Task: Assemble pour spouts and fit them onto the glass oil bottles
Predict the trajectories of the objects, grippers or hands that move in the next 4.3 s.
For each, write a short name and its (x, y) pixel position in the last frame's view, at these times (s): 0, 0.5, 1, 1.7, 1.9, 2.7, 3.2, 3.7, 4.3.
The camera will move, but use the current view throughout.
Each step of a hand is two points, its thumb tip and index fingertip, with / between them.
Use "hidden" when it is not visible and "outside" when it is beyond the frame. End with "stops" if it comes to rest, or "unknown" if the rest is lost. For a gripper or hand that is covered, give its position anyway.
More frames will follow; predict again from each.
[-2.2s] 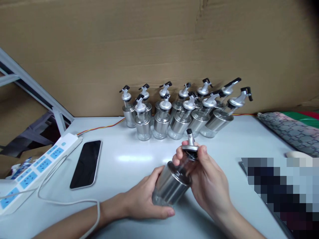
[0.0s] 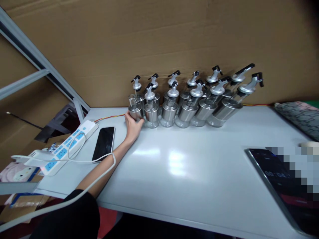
silver pour spout: hidden hidden (191, 139) (168, 157) (168, 157) (166, 156) stops
black spout lever: hidden hidden hidden (172, 151) (174, 152) (177, 141) (179, 139) (180, 139) (179, 137)
left hand: (142, 120)/(132, 112) (141, 123)/(129, 113) (162, 145)/(161, 137) (176, 166)/(166, 156) (174, 163)/(165, 160) (169, 158)/(164, 156) (169, 157)/(164, 157) (171, 157)/(164, 157) (174, 159)/(165, 157)

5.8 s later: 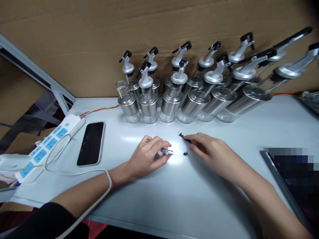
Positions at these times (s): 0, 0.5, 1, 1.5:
left hand: (167, 152)/(171, 149) (174, 161)/(164, 147) (175, 160)/(165, 146) (172, 155)/(164, 143)
right hand: (191, 143)/(182, 139) (187, 144)/(180, 135) (176, 153)/(172, 150) (188, 151)/(184, 152)

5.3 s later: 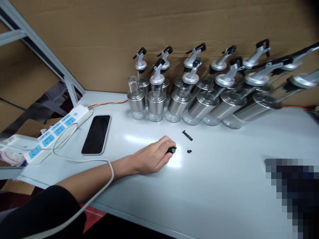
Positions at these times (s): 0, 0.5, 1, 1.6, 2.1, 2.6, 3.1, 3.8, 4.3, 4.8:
silver pour spout: (169, 151) (167, 148) (166, 153) (165, 153) (166, 153) (167, 156) (166, 153) (164, 143) (165, 150) (163, 146)
black ribbed stopper: (172, 150) (172, 147) (175, 152) (172, 154) (173, 155) (176, 159) (177, 158) (174, 146) (174, 152) (174, 150)
left hand: (171, 154)/(176, 152) (172, 153)/(177, 146) (180, 166)/(170, 148) (179, 165)/(173, 149) (180, 165)/(175, 149) (182, 176)/(175, 154) (179, 170)/(169, 152) (174, 155)/(170, 141) (178, 167)/(172, 148) (177, 159)/(167, 146)

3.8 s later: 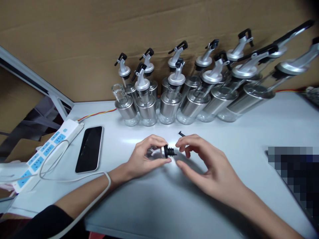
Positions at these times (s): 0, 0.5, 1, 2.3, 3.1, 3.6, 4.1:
silver pour spout: (159, 151) (161, 159) (158, 155) (172, 134) (168, 137) (149, 139) (150, 137)
black spout lever: (182, 134) (182, 134) (182, 134) (182, 134) (182, 134) (185, 137) (188, 140)
black ribbed stopper: (170, 152) (171, 158) (171, 157) (153, 169) stops
left hand: (171, 163)/(165, 148) (177, 176)/(168, 156) (173, 169)/(163, 153) (161, 145)/(168, 135) (162, 147)/(164, 128) (150, 140)/(158, 134) (153, 140)/(157, 133)
right hand: (180, 158)/(177, 149) (172, 160)/(174, 162) (176, 165)/(175, 164) (182, 147)/(177, 141) (176, 150)/(169, 137) (192, 142)/(186, 142) (185, 152)/(184, 152)

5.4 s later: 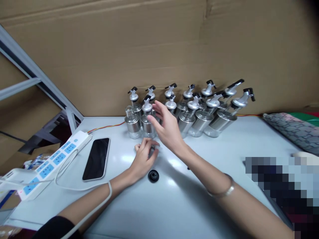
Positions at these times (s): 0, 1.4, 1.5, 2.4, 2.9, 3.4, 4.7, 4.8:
glass oil bottle with steel sleeve: (148, 125) (167, 155) (167, 155) (159, 146) (147, 124) (148, 127) (150, 124) (150, 124)
silver pour spout: (147, 105) (190, 123) (191, 122) (187, 130) (159, 118) (154, 117) (160, 164) (159, 163)
black spout lever: hidden (197, 113) (198, 112) (178, 131) (150, 118) hidden (167, 159) (168, 157)
left hand: (156, 149)/(159, 146) (167, 170)/(158, 141) (167, 171)/(158, 142) (164, 165)/(148, 137) (145, 140)/(126, 126) (149, 146)/(147, 128) (168, 169)/(161, 164) (162, 167)/(162, 162)
right hand: (148, 117)/(151, 102) (195, 123)/(186, 123) (198, 120)/(187, 123) (170, 130)/(169, 125) (159, 119)/(146, 114) (152, 118)/(146, 115) (166, 159)/(165, 159) (163, 162)/(165, 154)

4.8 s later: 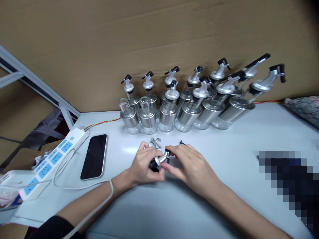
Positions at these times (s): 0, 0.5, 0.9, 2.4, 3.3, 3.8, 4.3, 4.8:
black spout lever: (168, 155) (166, 159) (168, 159) (185, 163) (187, 140) (187, 140) (195, 139) (199, 143)
left hand: (162, 166)/(162, 160) (162, 168)/(159, 166) (163, 169)/(159, 169) (158, 162)/(159, 157) stops
right hand: (163, 161)/(166, 151) (164, 168)/(160, 159) (168, 170)/(161, 159) (190, 153)/(185, 155) (193, 140)/(190, 138) (199, 147)/(188, 144) (211, 146)/(199, 143) (199, 143)/(199, 145)

